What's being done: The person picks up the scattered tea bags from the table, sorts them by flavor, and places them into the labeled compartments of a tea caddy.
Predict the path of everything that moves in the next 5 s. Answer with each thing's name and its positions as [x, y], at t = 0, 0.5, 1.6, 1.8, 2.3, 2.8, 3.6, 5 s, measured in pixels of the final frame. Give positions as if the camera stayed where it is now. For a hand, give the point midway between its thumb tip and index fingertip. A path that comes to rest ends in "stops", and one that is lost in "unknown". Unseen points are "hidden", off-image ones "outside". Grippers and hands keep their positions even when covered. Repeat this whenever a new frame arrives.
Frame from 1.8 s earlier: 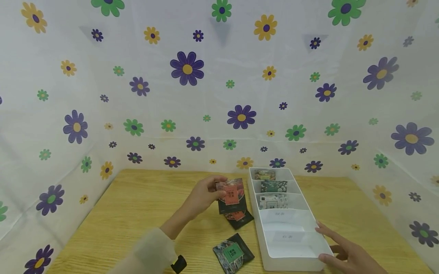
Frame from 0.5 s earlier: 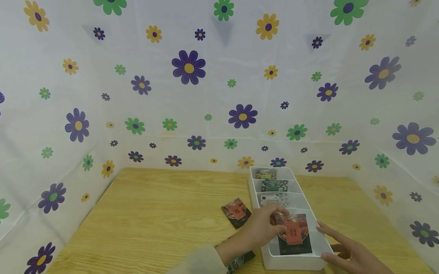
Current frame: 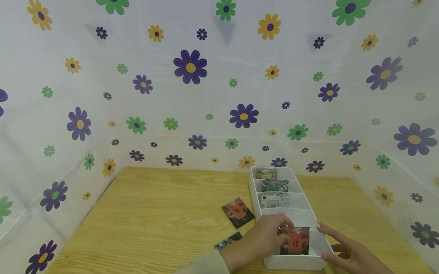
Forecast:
red and black tea bag: [238, 212] [238, 212] [238, 212] [238, 212] [239, 213] [237, 210] [234, 211] [221, 187]
left hand: [291, 230] [290, 235] [237, 194] [231, 195] [231, 203] [233, 205] [231, 203] [215, 177]

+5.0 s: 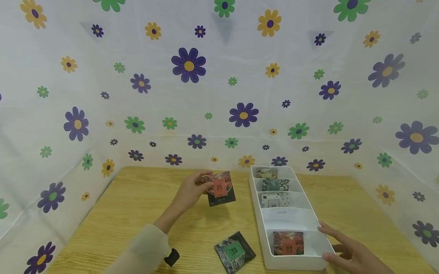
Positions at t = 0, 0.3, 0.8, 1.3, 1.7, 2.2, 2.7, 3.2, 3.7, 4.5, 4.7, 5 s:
red and black tea bag: [220, 188] [222, 187] [233, 186] [257, 200] [275, 216] [289, 229] [291, 239] [292, 243] [295, 244] stops
left hand: [215, 177] [216, 176] [225, 175] [247, 187] [264, 201] [279, 215] [285, 226] [287, 229] [287, 233] [262, 212] [247, 210] [238, 228]

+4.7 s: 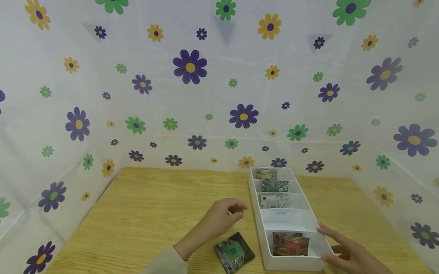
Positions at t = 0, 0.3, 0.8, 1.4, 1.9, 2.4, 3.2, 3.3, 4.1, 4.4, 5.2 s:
green and black tea bag: [234, 253] [234, 253] [236, 253] [232, 256] [229, 257] [229, 256] [243, 205] [247, 200] [276, 200] [283, 209] [281, 220]
left hand: [247, 210] [238, 228] [232, 247] [221, 234] [224, 245] [223, 243] [233, 197] [237, 193] [266, 190] [274, 197] [279, 210]

